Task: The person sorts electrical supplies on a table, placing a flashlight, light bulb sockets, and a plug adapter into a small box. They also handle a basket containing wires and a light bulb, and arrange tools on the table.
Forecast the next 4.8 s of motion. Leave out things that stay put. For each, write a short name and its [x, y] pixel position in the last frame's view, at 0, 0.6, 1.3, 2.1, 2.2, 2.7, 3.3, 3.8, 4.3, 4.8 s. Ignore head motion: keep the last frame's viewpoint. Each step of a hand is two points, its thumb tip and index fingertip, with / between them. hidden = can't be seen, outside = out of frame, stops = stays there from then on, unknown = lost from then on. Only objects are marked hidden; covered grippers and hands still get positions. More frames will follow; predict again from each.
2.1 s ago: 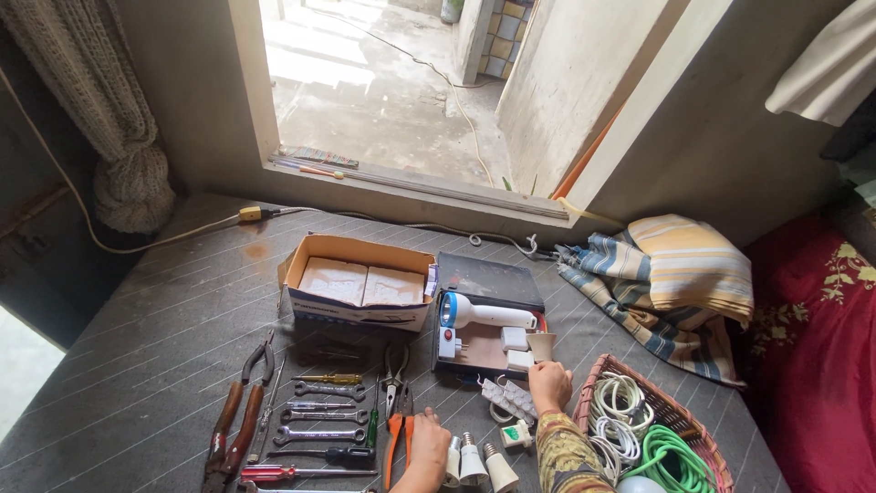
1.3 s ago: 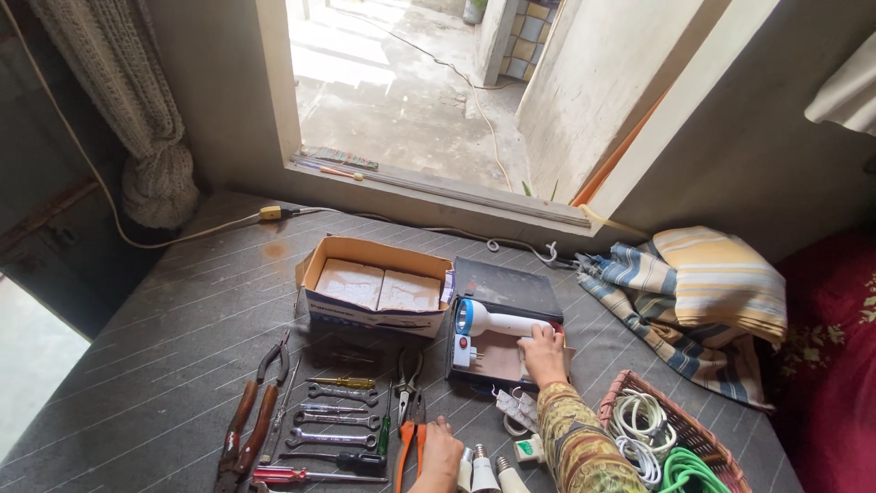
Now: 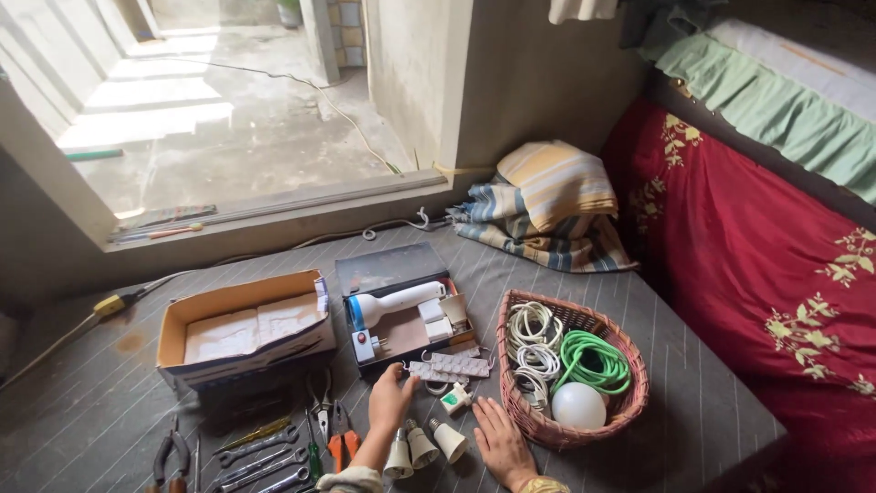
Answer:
white LED strip panel: [438, 373] [452, 368] [396, 304] [426, 292] stops
left hand: [417, 378]/[401, 367] [447, 369]/[418, 365] [384, 305]/[370, 303] [413, 312]/[411, 284] [415, 313]/[408, 283] [407, 303]/[416, 280] [409, 325]/[420, 281] [403, 336]/[406, 277] [382, 458]/[363, 415] [383, 443]/[376, 444]

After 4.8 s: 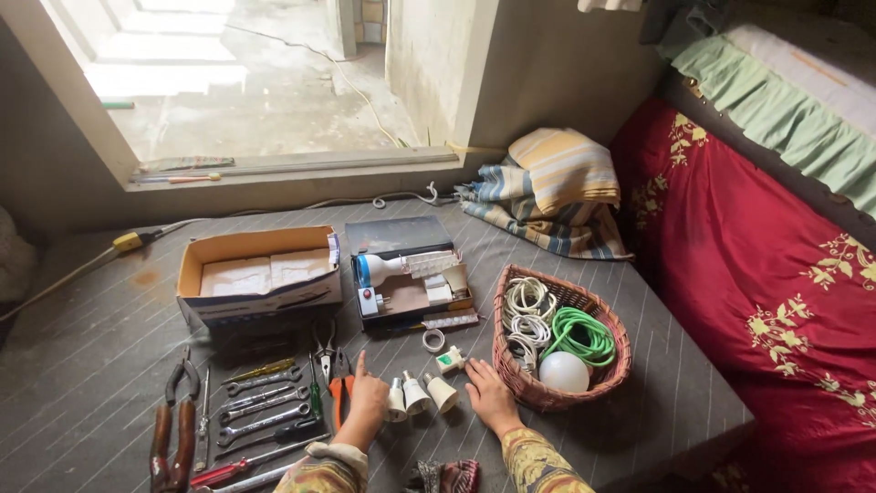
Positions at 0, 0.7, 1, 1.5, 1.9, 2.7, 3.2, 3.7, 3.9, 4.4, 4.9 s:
small white bulb socket: [415, 394] [415, 394] [415, 394] [415, 394] [412, 388] [434, 283] [419, 287] [415, 290] [408, 284] [382, 274] [372, 281]
right hand: [466, 384]/[465, 363] [472, 374]/[468, 364] [467, 382]/[471, 367] [447, 406]/[467, 380] [400, 412]/[403, 405] [448, 279]/[450, 277] [424, 273]/[425, 280] [410, 282]/[420, 280] [408, 284]/[413, 278] [387, 281]/[390, 278] [385, 289]/[379, 281]

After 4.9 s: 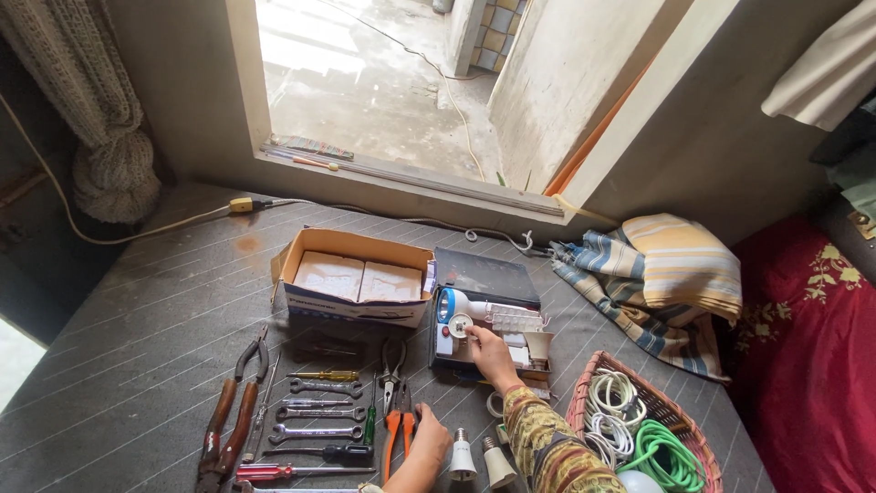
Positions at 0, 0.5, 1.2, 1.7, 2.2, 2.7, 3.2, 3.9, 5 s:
cream bulb socket: [497, 466] [497, 466] [487, 381] [464, 348] stops
white bulb socket: [461, 457] [461, 457] [461, 457] [461, 457] [461, 457] [466, 451] [495, 338] [485, 328] [486, 326]
white and green plug adapter: [502, 433] [502, 433] [502, 433] [502, 433] [502, 433] [502, 433] [502, 433] [502, 433] [512, 412]
right hand: [471, 340]/[467, 328] [491, 395]/[490, 388] [500, 377]/[502, 375] [476, 343]/[478, 348] [480, 351]/[483, 353] [456, 468]/[455, 454] [499, 337]/[491, 332] [495, 326]/[489, 321] [498, 416]/[522, 397]

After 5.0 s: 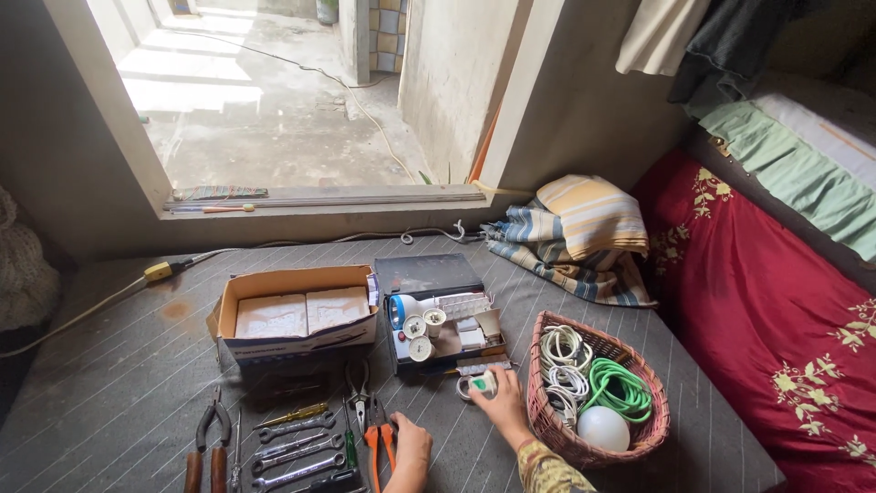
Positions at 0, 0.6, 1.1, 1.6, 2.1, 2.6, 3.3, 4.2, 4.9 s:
large cream bulb socket: [489, 323] [489, 323] [489, 323] [489, 323] [489, 323] [489, 323] [459, 322] [455, 329] [451, 334]
white and green plug adapter: [482, 383] [456, 334] [450, 344] [450, 344] [456, 333] [475, 415] stops
right hand: [470, 392]/[487, 368] [445, 342]/[461, 326] [491, 357]/[493, 349] [488, 367]/[490, 357] [456, 335]/[466, 337] [478, 390]/[483, 386] [478, 326]/[477, 322] [477, 330]/[468, 326] [473, 322]/[471, 315]

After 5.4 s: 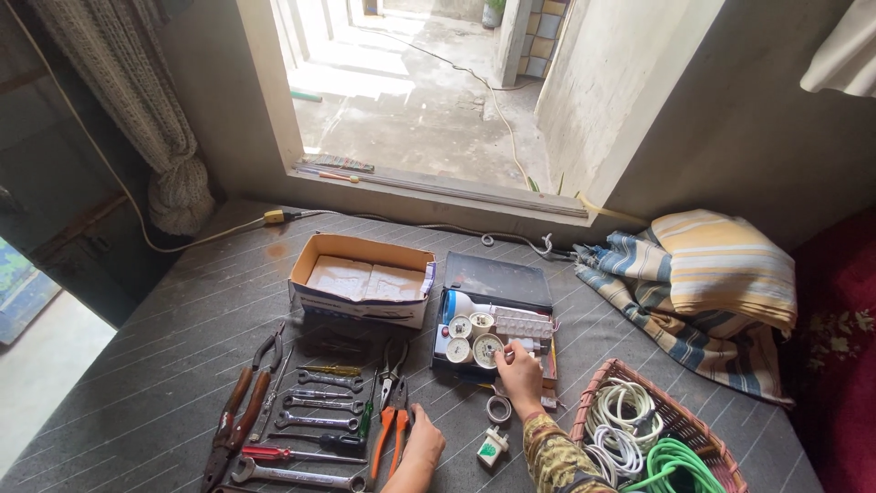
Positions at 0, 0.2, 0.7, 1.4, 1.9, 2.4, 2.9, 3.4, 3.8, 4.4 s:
left hand: [429, 447]/[426, 438] [429, 448]/[426, 438] [428, 445]/[423, 438] [474, 351]/[456, 340] [478, 352]/[460, 328] [479, 338]/[473, 320] [484, 346]/[477, 325] [476, 347]/[466, 326] [449, 440]/[435, 391] [418, 473]/[431, 421]
right hand: [496, 351]/[505, 352] [495, 349]/[504, 348] [499, 358]/[506, 348] [503, 355]/[510, 347] [507, 354]/[513, 339] [495, 309]/[499, 312] [495, 315]/[499, 317] [533, 318]/[527, 318] [551, 371]/[548, 364] [479, 469]/[500, 431]

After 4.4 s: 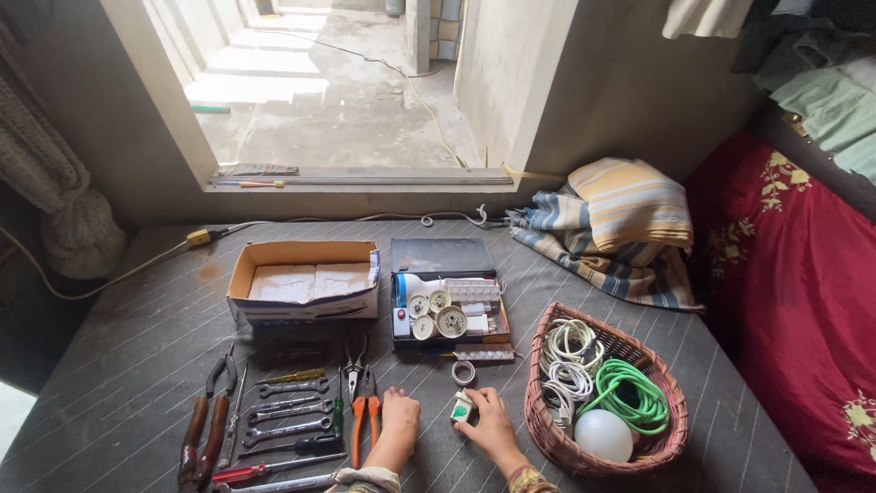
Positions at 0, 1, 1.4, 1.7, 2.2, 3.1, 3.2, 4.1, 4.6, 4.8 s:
white LED strip panel: [483, 355] [483, 355] [483, 355] [483, 355] [483, 355] [470, 351] [471, 358] [466, 296] [476, 296] [476, 296]
white and green plug adapter: [463, 408] [472, 323] stops
roll of tape: [463, 373] [463, 373] [463, 373] [460, 386] [491, 318] stops
left hand: [402, 451]/[404, 400] [412, 414]/[408, 409] stops
right hand: [456, 427]/[468, 390] [475, 332]/[469, 308] [473, 350]/[474, 341] [466, 395]/[464, 390] [495, 322]/[494, 319] [479, 361]/[477, 346] [481, 361]/[479, 348] [477, 299]/[475, 288] [503, 293]/[507, 284] [502, 298]/[507, 289]

